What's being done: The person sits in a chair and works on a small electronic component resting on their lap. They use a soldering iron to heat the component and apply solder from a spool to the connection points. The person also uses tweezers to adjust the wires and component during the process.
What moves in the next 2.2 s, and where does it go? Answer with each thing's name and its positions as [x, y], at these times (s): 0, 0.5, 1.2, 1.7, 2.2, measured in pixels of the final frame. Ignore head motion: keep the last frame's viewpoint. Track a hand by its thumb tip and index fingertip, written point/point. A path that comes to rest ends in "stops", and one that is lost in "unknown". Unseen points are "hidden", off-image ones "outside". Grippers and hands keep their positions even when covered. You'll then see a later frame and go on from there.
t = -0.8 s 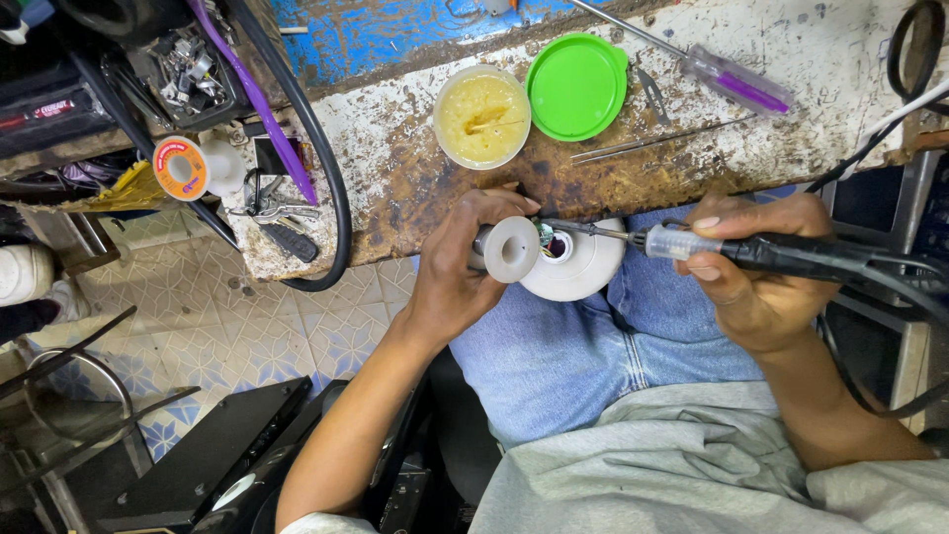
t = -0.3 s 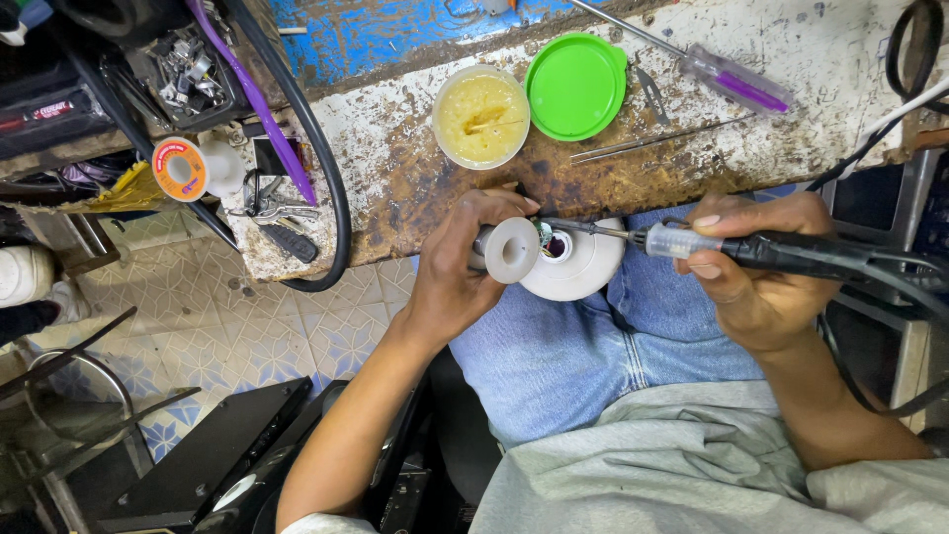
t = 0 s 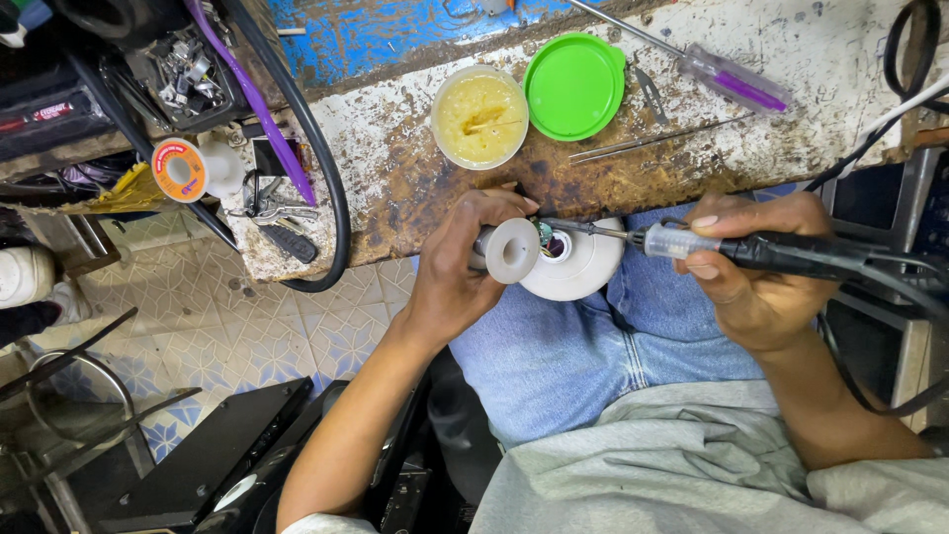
soldering iron with black and clear handle: [712, 246] [713, 247] [710, 247] [754, 239] [822, 233]
white solder spool: [509, 251] [509, 250] [510, 249] [497, 252] [474, 264]
small green circuit board: [544, 233] [545, 233] [544, 233] [536, 230] [579, 222]
left hand: [525, 244]/[520, 224] [528, 240]/[521, 223] [530, 242]/[521, 221] [518, 244]/[509, 224] [501, 252]/[484, 233]
right hand: [700, 255]/[731, 227] [700, 255]/[730, 228] [698, 255]/[724, 227] [752, 242]/[765, 216] [838, 238]/[820, 212]

